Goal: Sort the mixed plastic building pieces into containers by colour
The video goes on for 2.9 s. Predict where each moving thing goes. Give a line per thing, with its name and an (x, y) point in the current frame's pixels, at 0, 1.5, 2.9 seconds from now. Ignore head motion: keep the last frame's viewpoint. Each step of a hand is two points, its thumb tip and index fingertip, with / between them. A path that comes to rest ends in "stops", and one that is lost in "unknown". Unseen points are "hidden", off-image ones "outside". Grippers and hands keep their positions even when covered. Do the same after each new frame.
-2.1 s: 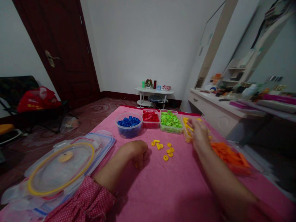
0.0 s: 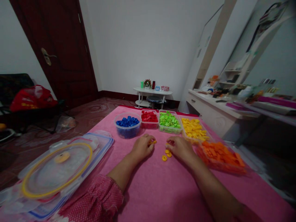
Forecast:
yellow plastic ring piece: (164, 158) (163, 155) (154, 144)
yellow plastic ring piece: (169, 155) (169, 155) (165, 149)
left hand: (153, 144)/(156, 141) (171, 162)/(166, 153) (154, 144)/(156, 143)
right hand: (170, 144)/(167, 141) (185, 120)/(182, 120) (169, 146)/(166, 146)

